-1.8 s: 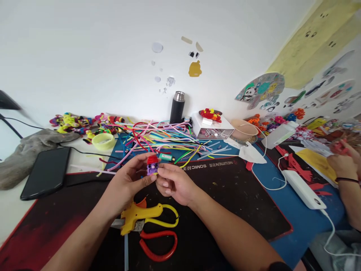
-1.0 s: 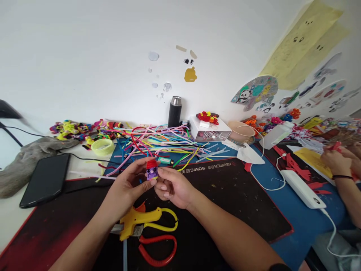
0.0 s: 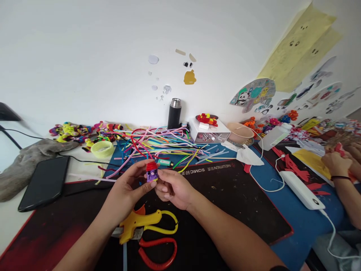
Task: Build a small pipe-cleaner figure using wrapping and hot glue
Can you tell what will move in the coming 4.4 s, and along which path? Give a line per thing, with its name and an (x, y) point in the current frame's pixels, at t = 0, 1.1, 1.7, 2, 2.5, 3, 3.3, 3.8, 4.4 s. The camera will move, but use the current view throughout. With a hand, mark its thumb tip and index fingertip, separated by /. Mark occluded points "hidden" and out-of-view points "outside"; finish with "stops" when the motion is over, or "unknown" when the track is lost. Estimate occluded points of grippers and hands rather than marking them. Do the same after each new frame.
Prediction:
small purple and red pipe-cleaner figure: (152, 172) (154, 176) (155, 176) (158, 178) (159, 179) (158, 179) (159, 178) (151, 168) (151, 169)
left hand: (157, 180)/(153, 163) (157, 182)/(158, 165) (160, 182)/(158, 165) (161, 186)/(161, 167) (162, 186)/(160, 167) (159, 186)/(159, 168) (160, 185)/(159, 167) (155, 176)/(151, 159) (155, 175)/(152, 160)
right hand: (156, 171)/(158, 181) (157, 167)/(157, 167) (164, 160)/(162, 171) (161, 165)/(160, 174) (161, 165)/(162, 175) (160, 165)/(162, 175) (161, 164)/(162, 174) (159, 164)/(159, 175) (154, 172)/(157, 175)

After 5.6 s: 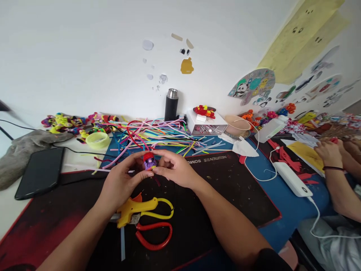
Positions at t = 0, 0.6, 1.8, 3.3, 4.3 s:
right hand: (151, 169)/(148, 154) (151, 170)/(148, 153) (150, 169)/(147, 151) (152, 164)/(155, 162) (151, 165)/(155, 163)

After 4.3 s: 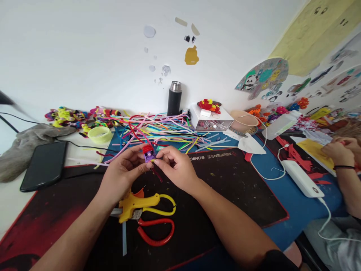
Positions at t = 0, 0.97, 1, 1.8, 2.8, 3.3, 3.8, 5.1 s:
left hand: (156, 165)/(148, 147) (148, 157)/(148, 146) (148, 157)/(148, 146) (148, 157)/(147, 146) (155, 163)/(150, 146) (155, 162)/(149, 145) (158, 168)/(155, 147) (155, 164)/(153, 149)
right hand: (153, 161)/(157, 159) (152, 163)/(156, 161) (152, 163)/(155, 161) (151, 164)/(155, 161) (153, 164)/(156, 162) (154, 162)/(153, 150) (153, 166)/(151, 146) (155, 166)/(151, 147)

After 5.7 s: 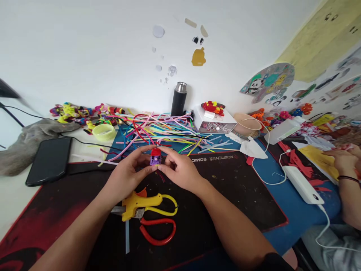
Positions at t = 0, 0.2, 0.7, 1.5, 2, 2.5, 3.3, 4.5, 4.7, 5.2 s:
small purple and red pipe-cleaner figure: (156, 157) (155, 157) (156, 158) (156, 157) (167, 150) (193, 166) (189, 164) stops
left hand: (158, 164)/(156, 147) (159, 165)/(156, 149) (157, 166)/(157, 149) (156, 165)/(157, 151) (145, 153)/(143, 137) (147, 154)/(146, 142) (147, 156)/(146, 144) (147, 156)/(147, 145) (147, 156)/(147, 145) (130, 144)/(128, 134)
right hand: (158, 166)/(155, 148) (157, 167)/(154, 147) (157, 167)/(155, 149) (156, 167)/(154, 148) (163, 159)/(166, 142) (192, 173)/(193, 158) (188, 171)/(188, 156) stops

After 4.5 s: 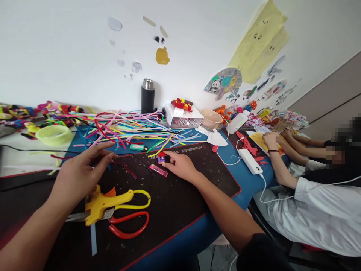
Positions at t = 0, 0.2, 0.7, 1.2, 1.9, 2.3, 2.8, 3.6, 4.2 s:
short red pipe cleaner: hidden hidden hidden hidden hidden hidden hidden (117, 150) (103, 151)
left hand: (113, 154)/(113, 143) (113, 154)/(113, 144) (89, 142)/(86, 133) (88, 143)/(89, 135) (89, 141)/(87, 136) (88, 140)/(89, 139) (90, 143)/(92, 139) (113, 151)/(112, 147) (110, 149)/(106, 154)
right hand: (162, 164)/(162, 152) (163, 164)/(162, 152) (162, 164)/(161, 151) (169, 156)/(166, 153) (156, 141)/(154, 143) (142, 142)/(144, 144) (141, 141)/(141, 143) (125, 156)/(126, 159) (114, 156)/(119, 157)

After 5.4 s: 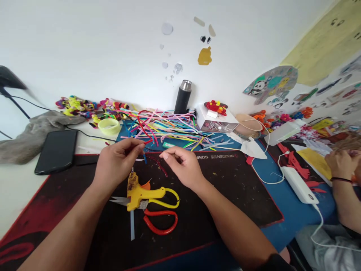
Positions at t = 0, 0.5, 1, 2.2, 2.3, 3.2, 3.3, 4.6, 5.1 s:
yellow hot glue gun: hidden (139, 193) (142, 178) (210, 162) stops
short red pipe cleaner: (147, 142) (136, 133) (113, 123) (124, 128) (125, 129) (130, 130) (131, 131) (138, 133) hidden
left hand: (144, 146)/(145, 148) (135, 136)/(136, 138) (116, 129)/(116, 126) (126, 134)/(125, 132) (126, 134)/(125, 132) (131, 137)/(130, 134) (131, 136)/(131, 134) (137, 140)/(137, 138) unknown
right hand: (162, 154)/(159, 158) (147, 206)/(153, 188) (146, 195)/(154, 187) (211, 174)/(213, 180) (211, 175)/(213, 180) (210, 176)/(212, 174) (210, 176)/(212, 174) (195, 177)/(196, 173) (190, 180)/(193, 177)

